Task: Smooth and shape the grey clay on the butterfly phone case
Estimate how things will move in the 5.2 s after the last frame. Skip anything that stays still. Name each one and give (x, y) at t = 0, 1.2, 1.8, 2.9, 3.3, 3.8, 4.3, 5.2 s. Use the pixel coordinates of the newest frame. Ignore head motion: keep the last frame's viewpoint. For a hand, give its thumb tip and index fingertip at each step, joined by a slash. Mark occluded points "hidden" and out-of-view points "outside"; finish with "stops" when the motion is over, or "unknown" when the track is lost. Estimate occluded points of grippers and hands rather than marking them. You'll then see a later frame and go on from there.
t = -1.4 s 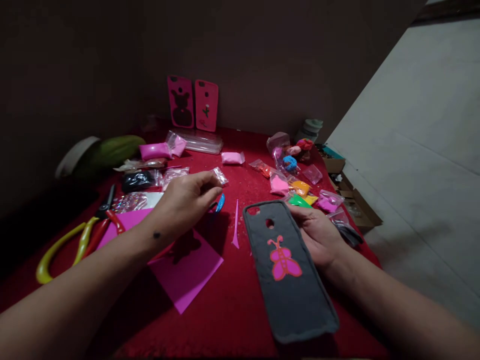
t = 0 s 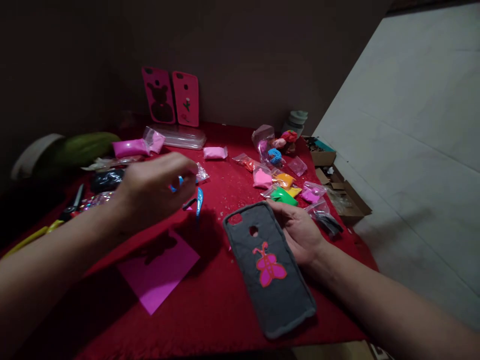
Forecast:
grey clay-covered butterfly phone case: (268, 267) (269, 275) stops
left hand: (197, 179)/(203, 182) (255, 205)/(253, 206) (253, 206)/(254, 208) (250, 204)/(254, 204) (251, 204)/(254, 204) (249, 204)/(253, 208) stops

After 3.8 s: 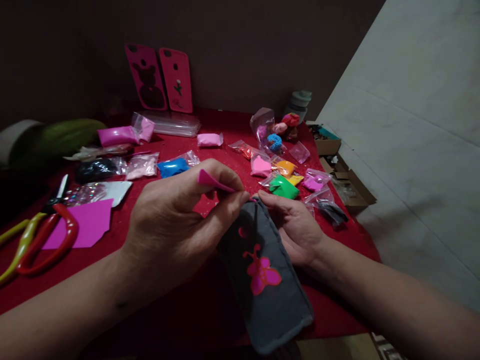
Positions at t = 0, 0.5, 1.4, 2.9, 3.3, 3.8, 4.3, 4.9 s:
pink plastic sculpting tool: (223, 187) (228, 191) (225, 191) (220, 191) (225, 197) (222, 192) stops

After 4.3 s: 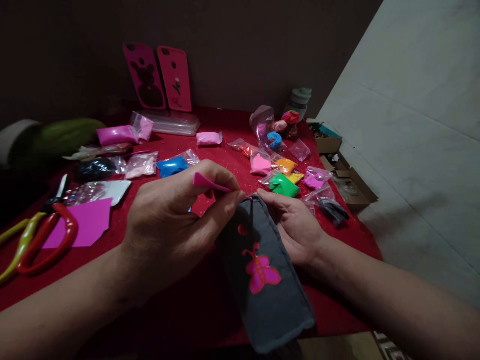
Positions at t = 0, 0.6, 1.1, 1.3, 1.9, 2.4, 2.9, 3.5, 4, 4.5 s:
pink plastic sculpting tool: (219, 187) (221, 188) (226, 192) (227, 192) (225, 193) (223, 191) (212, 181) (210, 198) (201, 177) hidden
left hand: (233, 189)/(236, 189) (235, 190)/(238, 195) (242, 192)/(244, 199) (240, 192)/(243, 196) (240, 196)/(243, 197) (240, 196)/(240, 195) (234, 189)/(234, 185) (232, 201)/(238, 205) (210, 178)/(220, 178) (246, 194)/(247, 188)

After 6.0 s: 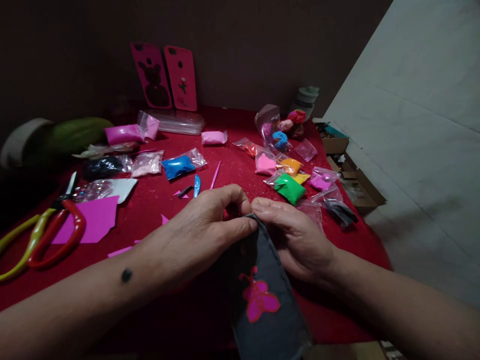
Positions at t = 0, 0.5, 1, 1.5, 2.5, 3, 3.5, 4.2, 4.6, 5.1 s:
grey clay-covered butterfly phone case: (260, 295) (259, 287) (257, 283) (256, 277) (258, 275) (255, 272) (252, 277) (254, 283) stops
left hand: (258, 221)/(250, 221) (257, 219)/(261, 212) (246, 217)/(265, 207) (236, 209)/(253, 202) (239, 232)/(261, 226) (246, 202)/(243, 200) (256, 215)/(248, 217) (264, 215)/(248, 218) (260, 219)/(248, 219) (266, 219)/(250, 219)
right hand: (251, 207)/(250, 213) (256, 203)/(255, 207) (254, 205)/(264, 213) (255, 201)/(254, 207) (255, 200)/(257, 204) (253, 196)/(251, 206) (251, 201)/(254, 208) (251, 205)/(253, 207) stops

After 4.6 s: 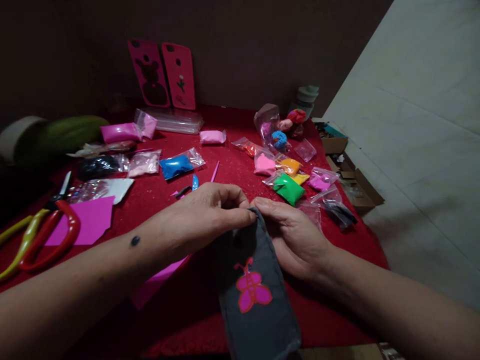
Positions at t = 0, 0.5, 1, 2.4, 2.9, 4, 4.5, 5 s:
grey clay-covered butterfly phone case: (253, 286) (255, 286) (256, 284) (247, 285) (247, 278) (247, 268) stops
left hand: (258, 221)/(246, 221) (264, 220)/(249, 220) (262, 224)/(248, 221) (248, 207)/(252, 213) (243, 189)/(245, 204) (241, 198)/(241, 203) stops

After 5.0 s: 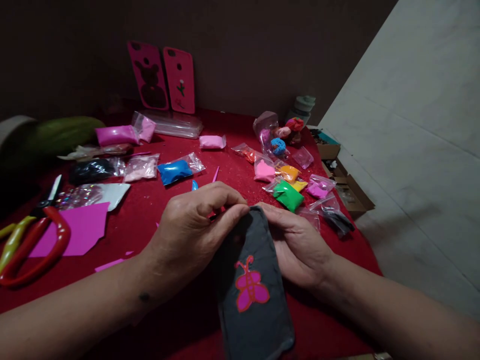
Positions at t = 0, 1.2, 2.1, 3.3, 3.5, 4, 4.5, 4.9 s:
grey clay-covered butterfly phone case: (251, 284) (256, 275) (267, 286) (273, 288) stops
pink plastic sculpting tool: (215, 175) (215, 175) (223, 182) (211, 188) (215, 210) (215, 207) (215, 205) (214, 203)
left hand: (244, 203)/(246, 210) (219, 184)/(222, 183) (219, 193)/(216, 188) (243, 214)/(242, 222) (246, 222)/(247, 232) stops
right hand: (255, 212)/(253, 214) (254, 211)/(249, 211) (250, 219)/(249, 222) (247, 223)/(251, 228) (247, 225)/(250, 230) (248, 224)/(249, 231) (247, 224)/(249, 231) (248, 223)/(254, 232)

